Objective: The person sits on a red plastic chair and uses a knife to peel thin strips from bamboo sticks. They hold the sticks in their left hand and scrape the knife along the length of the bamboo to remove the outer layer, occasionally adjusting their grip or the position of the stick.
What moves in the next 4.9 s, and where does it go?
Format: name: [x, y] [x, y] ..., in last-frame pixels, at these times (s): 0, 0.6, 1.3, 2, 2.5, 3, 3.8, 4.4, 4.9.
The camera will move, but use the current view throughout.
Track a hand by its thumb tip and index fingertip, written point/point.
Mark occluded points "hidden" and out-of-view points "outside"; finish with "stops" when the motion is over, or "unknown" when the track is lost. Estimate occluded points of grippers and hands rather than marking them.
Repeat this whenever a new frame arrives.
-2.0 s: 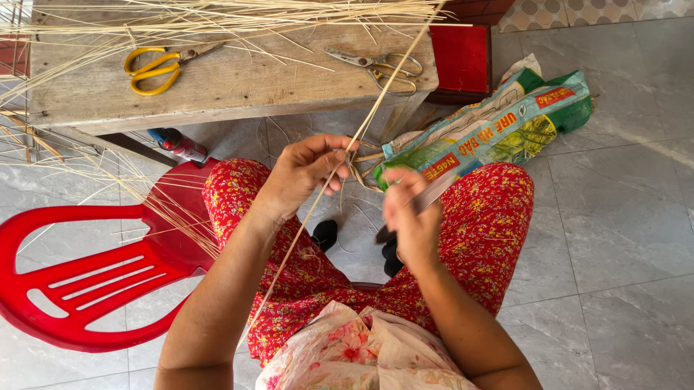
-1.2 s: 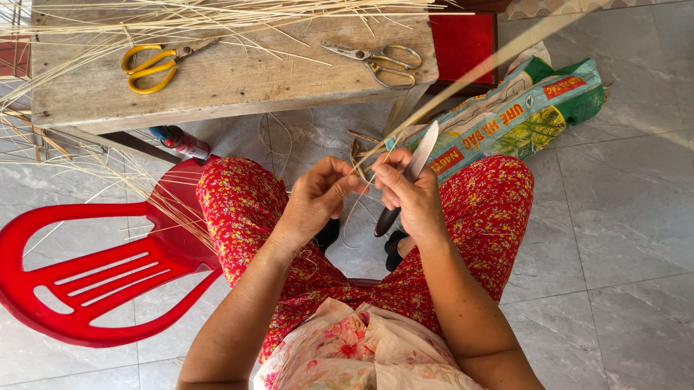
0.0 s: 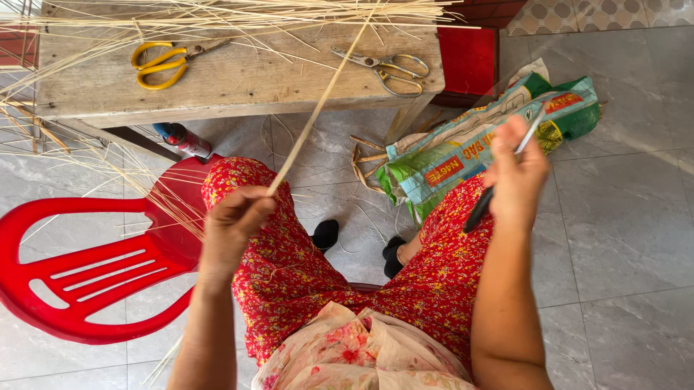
black-handled knife: [505, 168] [487, 148] [386, 192] [502, 174] [554, 172] [623, 170] [539, 124] [444, 157] [434, 182]
long thin bamboo strip: [298, 146] [386, 162] [381, 160] [369, 158] [363, 165] [367, 177] [490, 118] [404, 119] [371, 110]
left hand: [267, 204]/[269, 194] [284, 229]/[290, 219] [340, 195]/[350, 198] [177, 165]/[188, 173] [9, 203]/[14, 203] unknown
right hand: [499, 139]/[508, 121] [495, 117]/[480, 123] [370, 178]/[361, 173] [508, 143]/[499, 152] [577, 137]/[563, 146] [659, 121]/[642, 129] [529, 89]/[522, 107] [428, 138]/[426, 151] [452, 146]/[418, 130]

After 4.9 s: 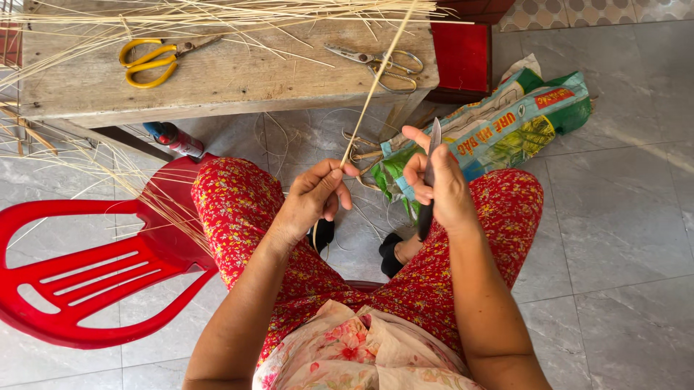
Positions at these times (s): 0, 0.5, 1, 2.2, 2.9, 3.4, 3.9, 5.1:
black-handled knife: [430, 179] [459, 145] [524, 160] [403, 189] [401, 196] [383, 192] [386, 186] [433, 174]
long thin bamboo strip: [367, 106] [365, 124] [304, 119] [386, 168] [367, 164] [364, 163] [373, 169] [393, 178]
left hand: [338, 170]/[355, 174] [331, 190]/[347, 199] [303, 132]/[318, 124] [372, 193]/[373, 189] [357, 179]/[359, 176] [349, 176]/[354, 175] [358, 182]/[362, 184] [287, 245]/[296, 236]
right hand: [449, 143]/[414, 126] [450, 123]/[449, 142] [513, 135]/[510, 117] [384, 173]/[380, 174] [401, 169]/[376, 161] [373, 187]/[372, 174] [379, 181]/[381, 166] [432, 157]/[442, 136]

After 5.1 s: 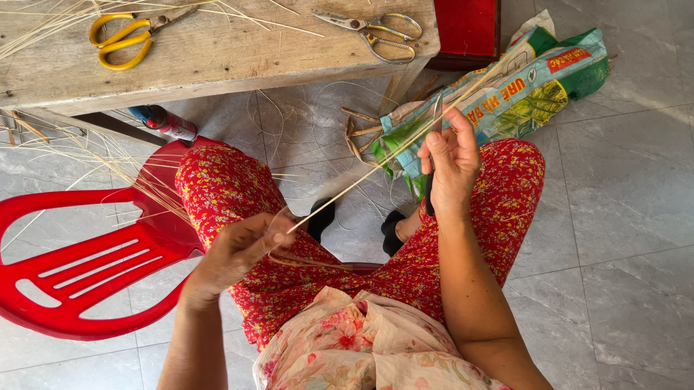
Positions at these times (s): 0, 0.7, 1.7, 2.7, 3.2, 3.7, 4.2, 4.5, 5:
black-handled knife: [434, 152] [429, 144] [441, 148] [416, 144] [406, 148] [403, 148] [476, 132] [519, 143] [539, 135]
long thin bamboo strip: [390, 158] [415, 129] [380, 148] [413, 117] [394, 131] [388, 135] [399, 136] [410, 136] [402, 144]
left hand: [281, 233]/[290, 222] [403, 130]/[407, 111] [284, 217]/[298, 205] [370, 152]/[374, 89] [364, 149]/[364, 140] [356, 154]/[359, 140] [327, 182]/[328, 176] [282, 201]/[292, 192] [259, 212]/[268, 202]
right hand: [433, 134]/[443, 109] [427, 125]/[439, 99] [441, 119]/[448, 103] [406, 134]/[418, 109] [393, 143]/[404, 116] [390, 150]/[399, 121] [467, 118]/[477, 99] [521, 107]/[532, 89] [542, 100]/[555, 80]

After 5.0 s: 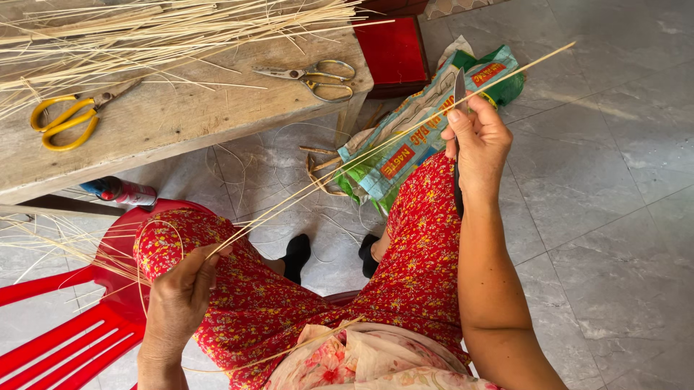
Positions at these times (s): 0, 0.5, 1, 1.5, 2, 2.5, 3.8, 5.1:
black-handled knife: [459, 141] [407, 162] [378, 172] [383, 158] [433, 168] [370, 199] [486, 128] [409, 157]
long thin bamboo strip: [342, 171] [348, 175] [352, 169] [344, 168] [243, 165] [348, 184] hidden [374, 168]
left hand: [218, 262]/[225, 251] [311, 233]/[283, 168] [355, 178]/[358, 170] [337, 187]/[344, 163] [258, 172]/[269, 150] [340, 200]/[338, 191] outside [358, 187]/[349, 143]
right hand: [452, 112]/[459, 93] [396, 151]/[397, 127] [367, 179]/[369, 150] [372, 163]/[374, 137] [437, 128]/[431, 108] [368, 175]/[356, 158] [509, 88]/[505, 97] [443, 127]/[425, 117]

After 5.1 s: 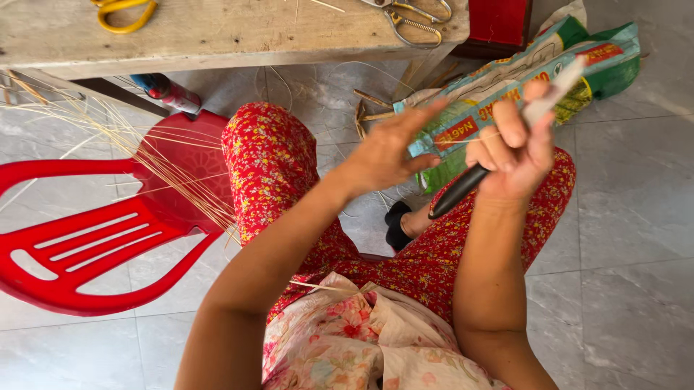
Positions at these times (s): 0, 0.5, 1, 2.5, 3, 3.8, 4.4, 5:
black-handled knife: [507, 139] [643, 186] [602, 156] [343, 5] outside stops
metal-handled scissors: [401, 11] [401, 11] [401, 11] [401, 11] [401, 11] [459, 26] [476, 48] [472, 51]
long thin bamboo strip: [461, 141] [452, 78] outside outside outside outside [351, 32] [354, 38]
left hand: [436, 157]/[444, 104] [243, 21]/[249, 25] outside [293, 38]/[291, 19] [287, 40]/[288, 23] [288, 50]/[289, 36] [325, 81]/[332, 69] [323, 86]/[331, 73]
right hand: [567, 115]/[550, 97] outside [647, 117]/[646, 106] outside outside [467, 44]/[467, 25] [475, 38]/[452, 45] [468, 47]/[444, 53]

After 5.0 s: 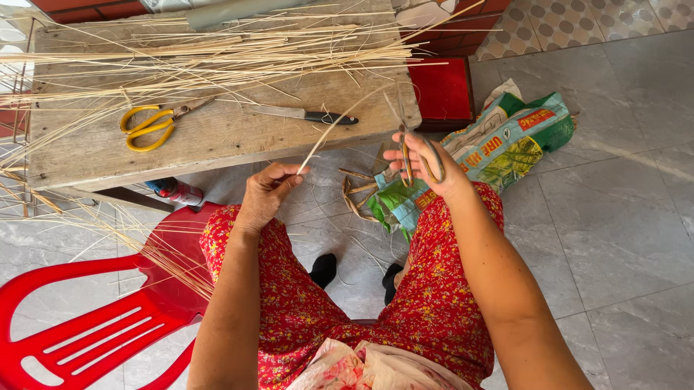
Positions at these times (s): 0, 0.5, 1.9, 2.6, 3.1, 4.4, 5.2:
metal-handled scissors: [410, 141] [418, 124] [440, 138] [388, 131] [367, 95] [362, 87] [362, 87]
long thin bamboo strip: [320, 141] [300, 137] [338, 149] [229, 142] [293, 192] hidden hidden
left hand: [301, 179]/[305, 169] [300, 176]/[303, 165] [316, 179]/[322, 176] [255, 156]/[256, 152] [333, 218]/[334, 216] [324, 169]/[318, 180] [206, 60]/[204, 64]
right hand: [410, 134]/[396, 139] [398, 139]/[406, 117] [431, 148]/[430, 140] [389, 150]/[397, 125] [374, 110]/[366, 85] [329, 118]/[321, 94] [330, 117]/[326, 93]

